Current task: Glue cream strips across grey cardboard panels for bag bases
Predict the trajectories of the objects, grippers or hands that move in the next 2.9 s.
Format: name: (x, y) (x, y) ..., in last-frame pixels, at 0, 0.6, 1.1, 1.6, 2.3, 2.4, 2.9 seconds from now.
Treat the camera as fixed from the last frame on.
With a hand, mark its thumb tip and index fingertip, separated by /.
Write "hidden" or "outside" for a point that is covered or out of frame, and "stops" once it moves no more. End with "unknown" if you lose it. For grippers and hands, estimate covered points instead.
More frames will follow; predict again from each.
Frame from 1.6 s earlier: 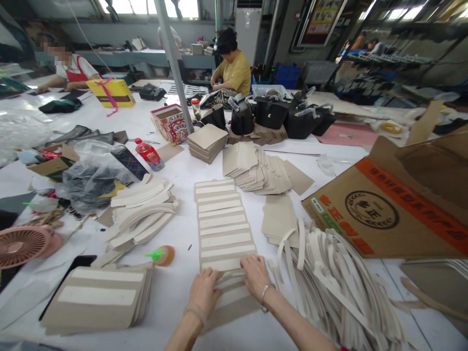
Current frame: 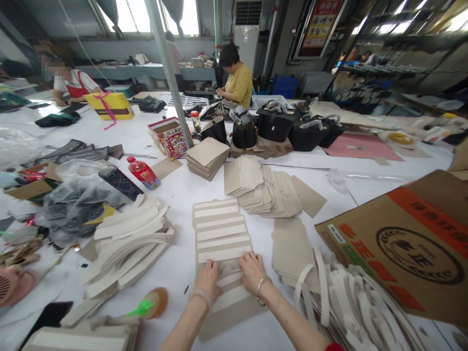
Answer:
stack of grey panels with cream strips: (225, 268) (224, 249) (224, 249) (220, 230) (217, 219) (216, 218) (219, 228)
left hand: (217, 292)/(219, 272) (212, 259)/(214, 250) (214, 265)/(216, 252) (214, 232)/(214, 224) (211, 215)/(209, 200) (211, 215)/(208, 203) (208, 238)/(205, 227)
right hand: (244, 277)/(241, 269) (238, 252)/(233, 245) (239, 257)/(234, 248) (229, 225)/(228, 219) (223, 210)/(221, 199) (223, 211)/(222, 201) (231, 230)/(231, 219)

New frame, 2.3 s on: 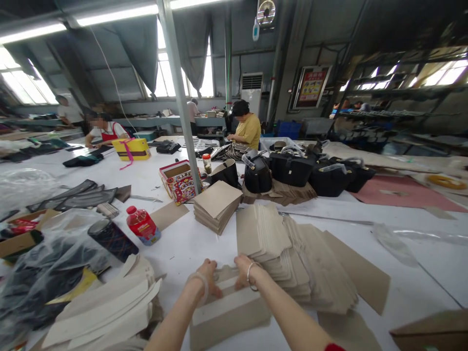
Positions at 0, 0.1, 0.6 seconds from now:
stack of grey panels with cream strips: (229, 307) (229, 306) (236, 344)
left hand: (220, 299)/(218, 268) (220, 300)/(217, 274) outside/(212, 339)
right hand: (239, 292)/(235, 268) (239, 294)/(236, 272) (255, 350)/(253, 322)

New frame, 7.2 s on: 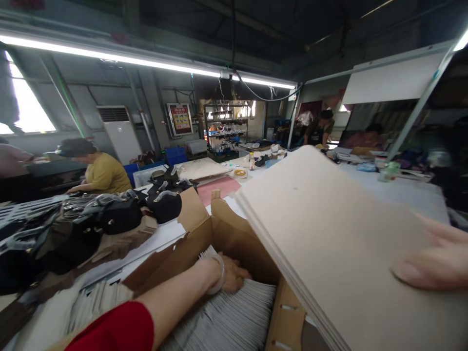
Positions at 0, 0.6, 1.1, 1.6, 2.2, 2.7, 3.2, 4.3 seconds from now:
stack of grey panels with cream strips: hidden (258, 261) (247, 253) (233, 250) (233, 252) (233, 251) (231, 252) (228, 250)
left hand: (243, 285)/(252, 286) (241, 294)/(254, 282) (238, 296)/(258, 285) (244, 294)/(261, 284) (243, 287)/(257, 283) unknown

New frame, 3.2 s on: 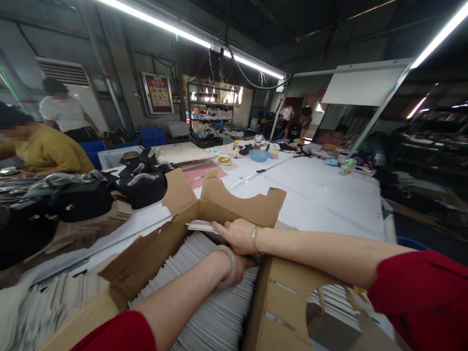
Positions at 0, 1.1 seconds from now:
left hand: (236, 280)/(260, 261) (209, 236)/(201, 230)
right hand: (230, 247)/(212, 224) (221, 245)/(221, 237)

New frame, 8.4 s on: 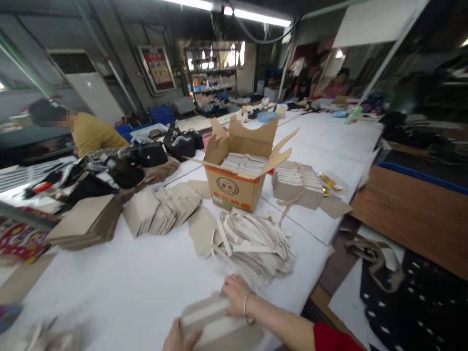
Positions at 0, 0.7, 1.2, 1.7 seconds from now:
stack of grey panels with cream strips: hidden (216, 333) (215, 338) (215, 348)

